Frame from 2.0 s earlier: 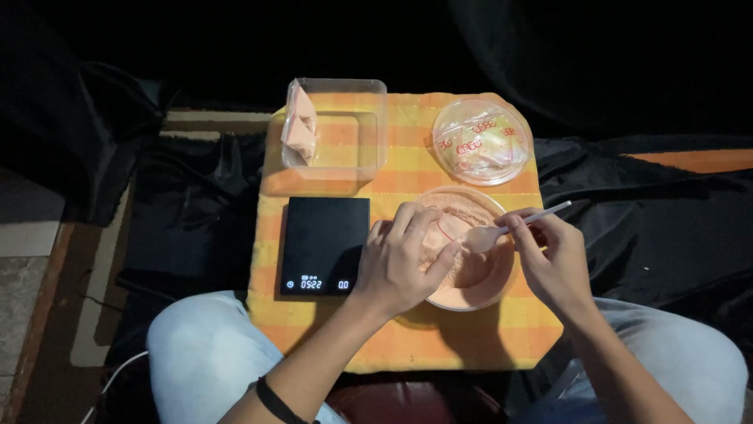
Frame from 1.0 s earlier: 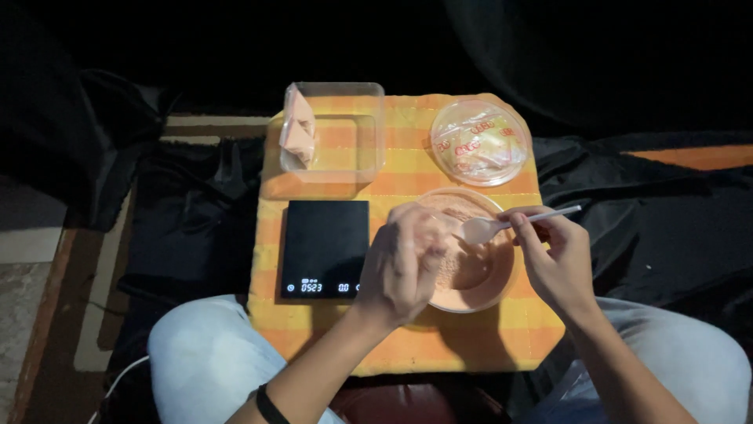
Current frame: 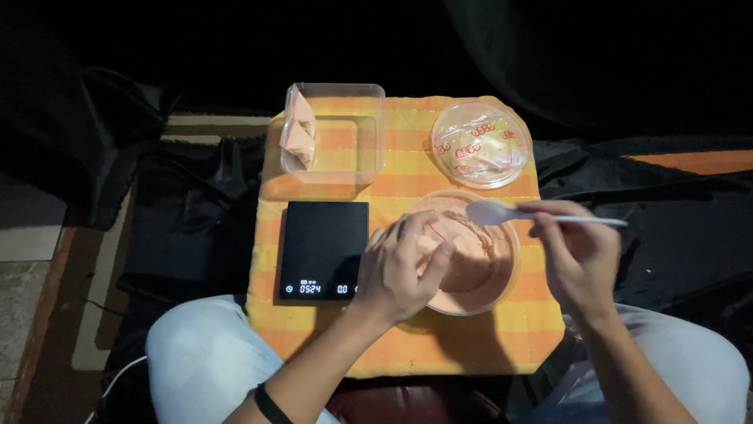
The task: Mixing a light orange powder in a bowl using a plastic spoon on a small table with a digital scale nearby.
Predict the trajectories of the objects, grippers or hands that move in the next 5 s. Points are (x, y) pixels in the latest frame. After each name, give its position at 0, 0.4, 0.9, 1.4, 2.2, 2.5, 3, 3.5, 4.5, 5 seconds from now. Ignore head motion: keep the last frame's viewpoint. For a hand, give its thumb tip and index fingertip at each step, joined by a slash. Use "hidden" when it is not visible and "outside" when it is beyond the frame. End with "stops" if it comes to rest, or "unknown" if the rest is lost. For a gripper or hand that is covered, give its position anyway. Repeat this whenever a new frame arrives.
white plastic spoon: (544, 217) (494, 219) (523, 212) (533, 221) (546, 218) (537, 220) (504, 220) (526, 233) (505, 220) (520, 244)
small clear zip bag with red strip: (434, 240) (422, 234) (425, 235) (433, 241) (435, 239) (432, 240) (432, 236) (434, 241) (419, 232) (432, 244)
left hand: (448, 246)/(437, 220) (444, 238)/(424, 210) (446, 241)/(427, 212) (455, 246)/(435, 218) (454, 248)/(442, 221) (456, 248)/(439, 217) (456, 243)/(436, 214) (458, 251)/(439, 219) (442, 237)/(423, 205) (459, 252)/(442, 221)
right hand: (539, 210)/(522, 210) (488, 216)/(480, 208) (524, 201)/(507, 217) (526, 214)/(513, 215) (550, 206)/(529, 205) (530, 212)/(515, 212) (499, 212)/(488, 213) (521, 224)/(508, 225) (503, 209)/(491, 216) (510, 247)/(499, 231)

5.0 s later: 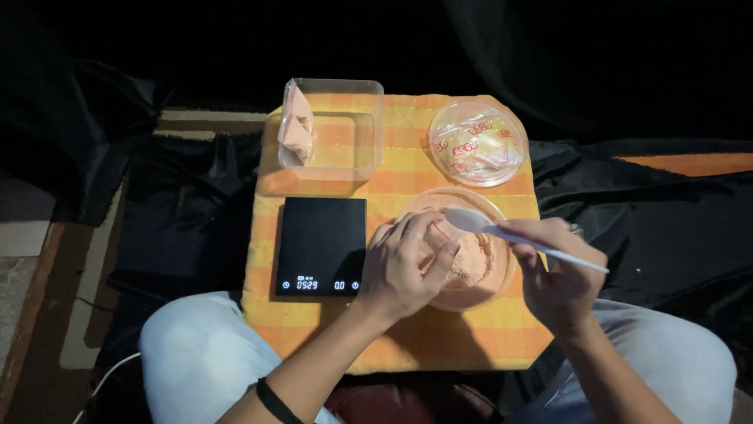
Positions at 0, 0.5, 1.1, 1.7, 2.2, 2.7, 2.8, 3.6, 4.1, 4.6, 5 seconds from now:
white plastic spoon: (521, 240) (521, 233) (559, 203) (517, 220) (549, 208) (517, 220) (511, 222) (539, 214) (519, 214) (539, 214) (501, 221)
left hand: (460, 248)/(443, 217) (449, 241)/(435, 213) (453, 247)/(441, 221) (443, 238)/(426, 204) (447, 240)/(436, 216) stops
right hand: (511, 243)/(500, 227) (520, 217)/(505, 232) (563, 190)/(536, 200) (517, 208)/(500, 213) (553, 194)/(527, 200) (513, 214)/(500, 213) (503, 216)/(493, 211) (537, 208)/(519, 210) (516, 207)/(502, 207) (532, 206)/(518, 211) (497, 211)/(484, 214)

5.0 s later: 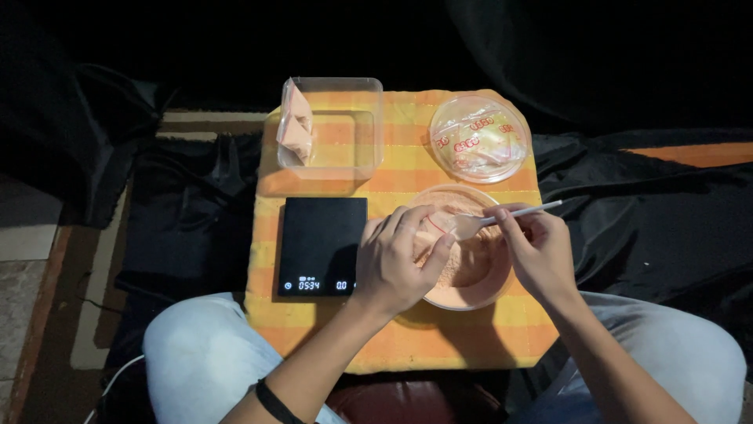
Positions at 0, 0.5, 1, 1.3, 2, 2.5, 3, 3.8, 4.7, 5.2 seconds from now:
white plastic spoon: (504, 218) (532, 213) (525, 208) (506, 217) (541, 204) (539, 216) (524, 222) (541, 208) (520, 221) (505, 219)
left hand: (454, 238)/(435, 210) (457, 242)/(438, 217) (461, 240)/(441, 212) (460, 239)/(440, 211) (453, 240)/(437, 213) (452, 241)/(437, 214) (454, 240)/(439, 212) (452, 244)/(441, 213) (436, 230)/(431, 201) (442, 242)/(435, 210)
right hand: (500, 207)/(486, 211) (535, 204)/(517, 204) (527, 200)/(506, 207) (505, 212)/(493, 219) (547, 197)/(526, 208) (539, 207)/(527, 221) (523, 210)/(517, 237) (540, 200)/(526, 212) (519, 215)/(507, 225) (509, 221)/(498, 229)

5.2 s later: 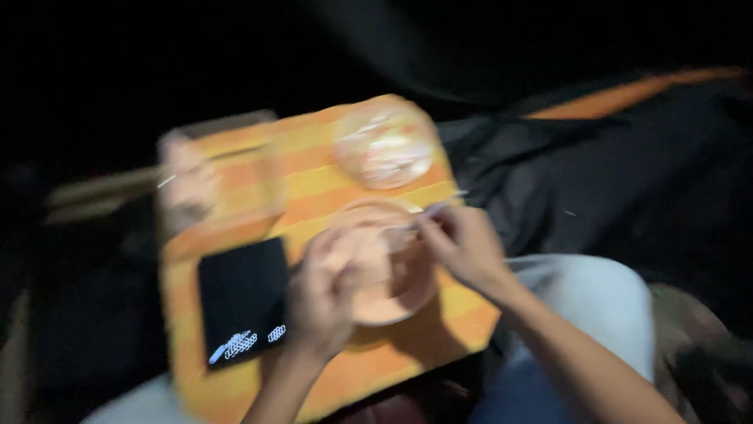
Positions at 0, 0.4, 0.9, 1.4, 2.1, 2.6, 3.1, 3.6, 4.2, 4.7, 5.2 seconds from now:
white plastic spoon: (418, 219) (423, 215) (462, 193) (428, 217) (449, 196) (431, 213) (439, 203) (438, 209) (446, 198) (427, 215) (425, 210)
small clear zip bag with red strip: (342, 256) (342, 256) (358, 253) (350, 250) (355, 253) (354, 253) (353, 253) (354, 254) (353, 256) stops
left hand: (353, 263)/(345, 230) (356, 261)/(338, 230) (379, 262)/(357, 232) (375, 257)/(343, 228) (377, 260)/(351, 231) (373, 257)/(353, 235) (371, 258)/(352, 234) (374, 260)/(353, 235) (378, 259)/(353, 235) (378, 261)/(350, 233) (371, 259)/(349, 234)
right hand: (420, 220)/(415, 230) (423, 209)/(419, 224) (464, 183)/(450, 202) (424, 213)/(418, 219) (452, 190)/(434, 203) (426, 209)/(421, 225) (439, 195)/(428, 213) (433, 205)/(425, 218) (446, 191)/(431, 207) (427, 213)/(420, 219) (425, 203)/(417, 219)

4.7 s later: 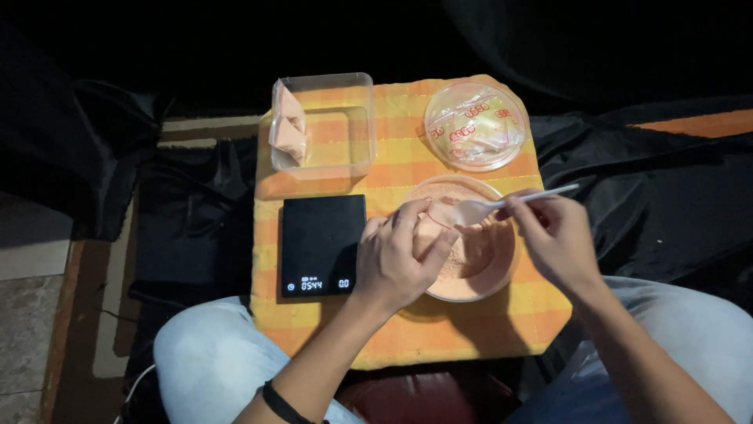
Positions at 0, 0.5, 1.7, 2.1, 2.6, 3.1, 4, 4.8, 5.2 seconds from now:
white plastic spoon: (511, 203) (511, 197) (491, 207) (540, 188) (516, 201) (500, 208) (491, 208) (515, 199) (493, 208)
right hand: (511, 200)/(501, 205) (514, 189)/(500, 204) (497, 206)/(487, 205) (542, 179)/(521, 201) (515, 200)/(505, 203) (501, 207)/(490, 213) (493, 207)/(483, 208) (511, 197)/(503, 201) (492, 205)/(484, 210)

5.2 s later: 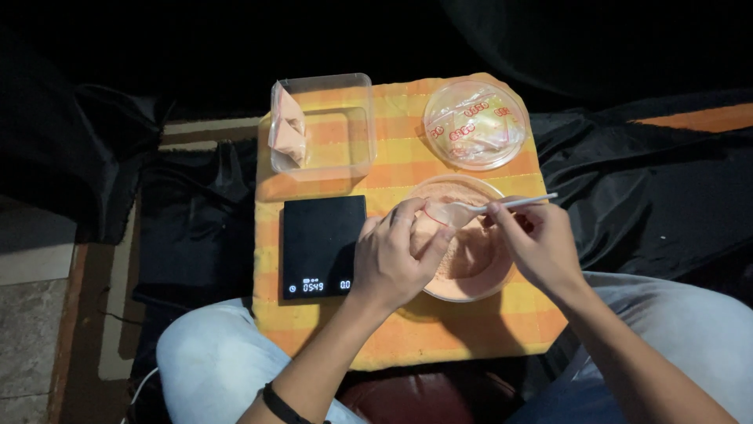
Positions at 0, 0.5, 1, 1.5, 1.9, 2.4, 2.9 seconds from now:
white plastic spoon: (493, 208) (522, 204) (496, 209) (539, 192) (533, 191) (520, 193) (521, 196)
right hand: (492, 205)/(485, 211) (515, 200)/(501, 205) (496, 206)/(488, 211) (539, 187)/(520, 199) (531, 188)/(515, 194) (515, 186)/(509, 214) (519, 196)/(508, 199)

